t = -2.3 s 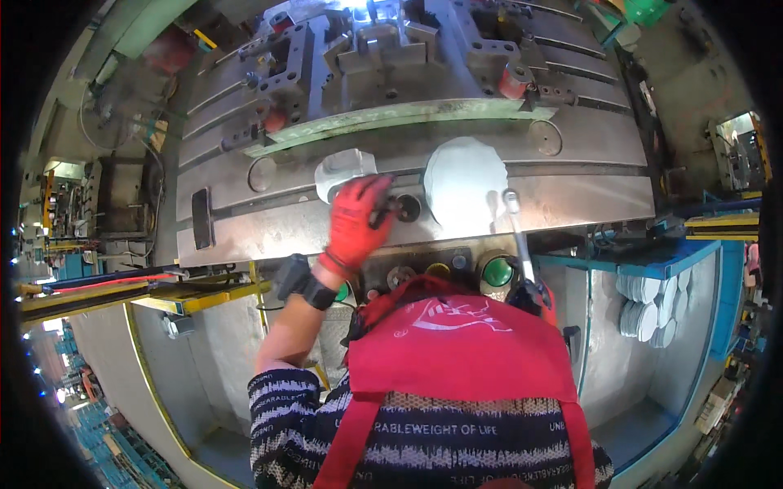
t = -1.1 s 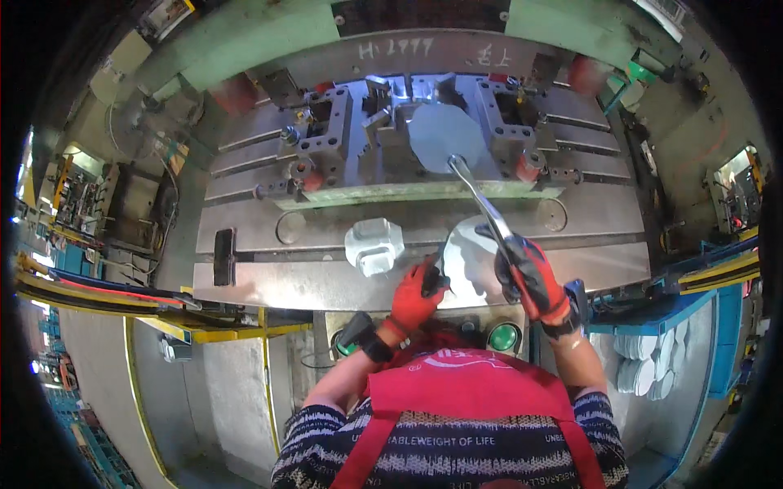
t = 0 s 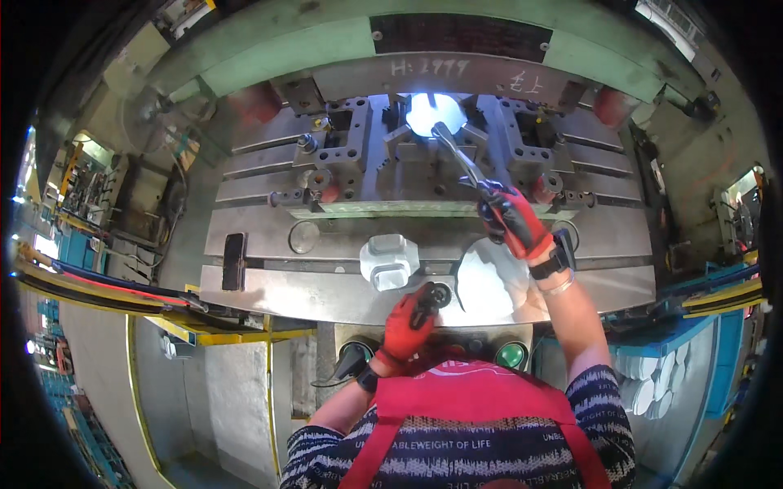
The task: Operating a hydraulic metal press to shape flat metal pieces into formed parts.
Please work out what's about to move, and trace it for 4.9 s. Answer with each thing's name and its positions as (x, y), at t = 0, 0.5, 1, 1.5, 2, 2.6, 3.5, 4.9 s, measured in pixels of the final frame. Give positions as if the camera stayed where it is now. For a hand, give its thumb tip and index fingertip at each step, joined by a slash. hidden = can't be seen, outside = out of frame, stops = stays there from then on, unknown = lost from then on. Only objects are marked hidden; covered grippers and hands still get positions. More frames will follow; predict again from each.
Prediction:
metal suction pickup wand: (467, 169) (583, 336) (536, 342) (535, 341) (537, 341) hidden hidden (505, 341)
sheet metal piece: (434, 114) (431, 118) (431, 118) (431, 118) (431, 118) (431, 118) (403, 203) (386, 261)
left hand: (434, 318)/(426, 289) (305, 340)/(294, 333) (352, 352)/(333, 341) (352, 352)/(332, 342) (352, 352)/(332, 343) (379, 190)/(374, 165) (386, 218)/(392, 188) (450, 288)/(454, 285)
right hand: (491, 190)/(474, 191) (566, 345)/(568, 338) (510, 359)/(521, 351) (509, 359)/(521, 353) (511, 360)/(520, 353) (510, 363)/(519, 357) (541, 364)/(543, 358) (520, 372)/(512, 362)

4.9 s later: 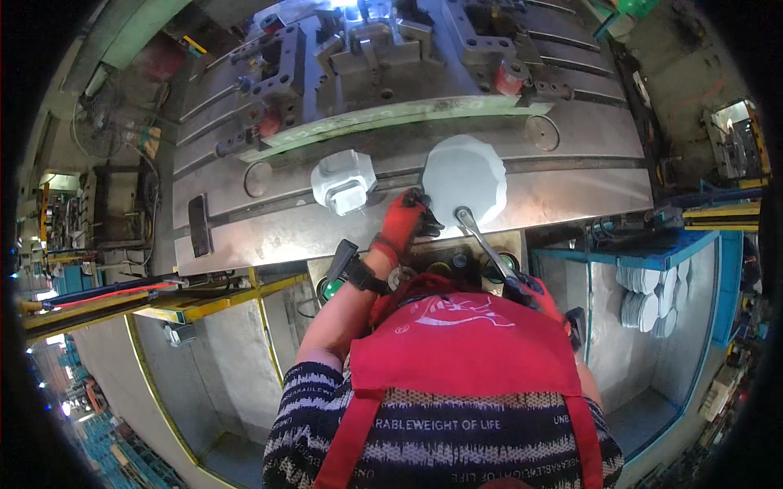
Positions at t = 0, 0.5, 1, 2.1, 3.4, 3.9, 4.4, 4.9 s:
metal suction pickup wand: (492, 254) (505, 246) (485, 214) (425, 62) (574, 251) (531, 253) stops
sheet metal piece: (465, 180) (468, 177) (430, 128) (382, 29) (374, 27) (374, 27) hidden hidden
left hand: (423, 202)/(428, 198) (412, 200)/(405, 198) (397, 164)/(403, 157) (388, 213)/(403, 204) (301, 294)/(293, 290) (342, 291)/(318, 282) stops
right hand: (512, 288)/(503, 278) (525, 281)/(515, 268) (506, 264)/(494, 239) (447, 88)/(426, 83) (556, 266)/(554, 263) (510, 269)/(517, 265) (509, 269)/(514, 264) (504, 273)/(512, 263)

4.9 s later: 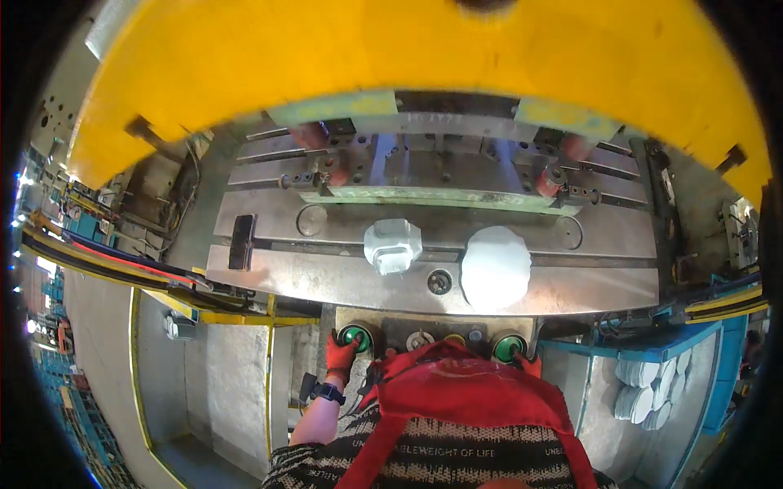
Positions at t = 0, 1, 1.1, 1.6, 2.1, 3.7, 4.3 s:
metal suction pickup wand: (538, 340) hidden hidden hidden (552, 329) (474, 160) (525, 206)
sheet metal piece: hidden (451, 121) (450, 121) (401, 193) (401, 237) (395, 245) (395, 245)
sheet metal piece: (497, 267) (497, 267) (497, 267) (497, 267) (497, 267) (447, 105) (446, 112)
left hand: (355, 342)/(335, 329) (442, 125)/(438, 104) (442, 120)/(438, 101) (384, 204)/(389, 176) (394, 252)/(398, 227) (432, 303)/(431, 283) (378, 298)/(372, 279)
right hand: (512, 356)/(520, 348) (511, 361)/(521, 356) (512, 361)/(523, 355) (559, 365)/(557, 359) (542, 360)/(540, 347) (480, 172)/(468, 176) (523, 249)/(519, 236)

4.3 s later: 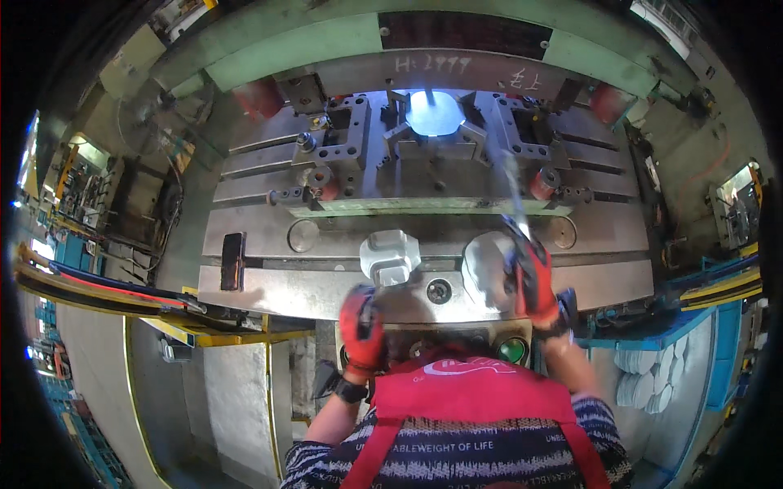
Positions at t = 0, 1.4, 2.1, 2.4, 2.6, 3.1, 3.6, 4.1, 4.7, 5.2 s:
metal suction pickup wand: (519, 210) (534, 341) hidden hidden hidden hidden (568, 349) (533, 338) (533, 326) (521, 337)
sheet metal piece: (434, 114) (434, 114) (434, 114) (441, 118) (435, 114) (399, 215) (401, 254) (388, 257) stops
left hand: (375, 313)/(368, 295) (352, 351)/(335, 340) (361, 209)/(353, 189) (431, 127)/(427, 104) (430, 114)/(425, 103) (384, 228)/(390, 201) (393, 268)/(400, 242) (469, 331)/(484, 293) (479, 332)/(490, 294) (475, 286)/(475, 288)
right hand: (519, 254)/(514, 240) (508, 357)/(517, 351) (507, 362)/(513, 354) (506, 367)/(515, 357) (508, 368)/(516, 360) (520, 367)/(526, 358) (552, 364)/(552, 359) (539, 356)/(531, 345) (545, 354)/(534, 351) (538, 370)/(529, 357)

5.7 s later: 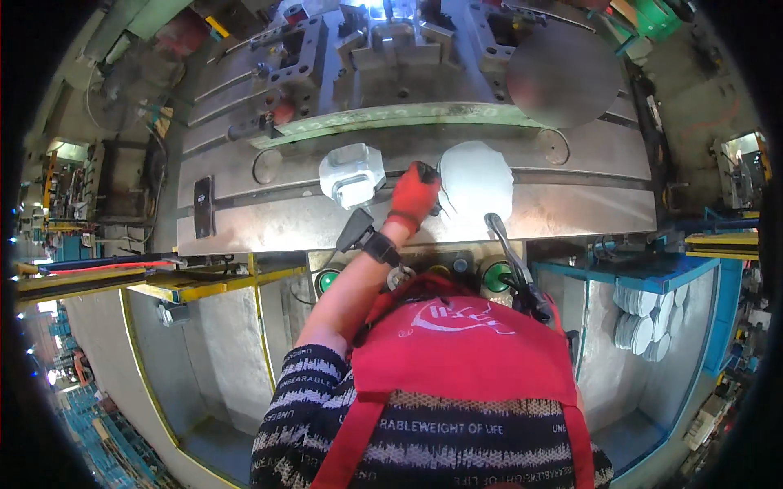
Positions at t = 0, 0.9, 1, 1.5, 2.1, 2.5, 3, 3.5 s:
metal suction pickup wand: (514, 260) (508, 257) (509, 256) (516, 235) (436, 84) (415, 62) (414, 59) (562, 212)
sheet metal piece: (476, 183) (476, 182) (477, 181) (485, 165) (406, 33) (394, 21) stops
left hand: (436, 178)/(424, 172) (439, 177)/(427, 174) (439, 177)/(428, 174) (437, 177)/(430, 171) (410, 236)/(400, 217) (409, 236)/(405, 217) (413, 238)/(408, 219) (289, 262)/(274, 251)
right hand: (528, 302)/(515, 294) (519, 285)/(514, 277) (522, 285)/(515, 279) (530, 270)/(513, 264) (452, 106)/(435, 112) (426, 77)/(418, 91) (432, 77)/(423, 85) (542, 241)/(546, 224)

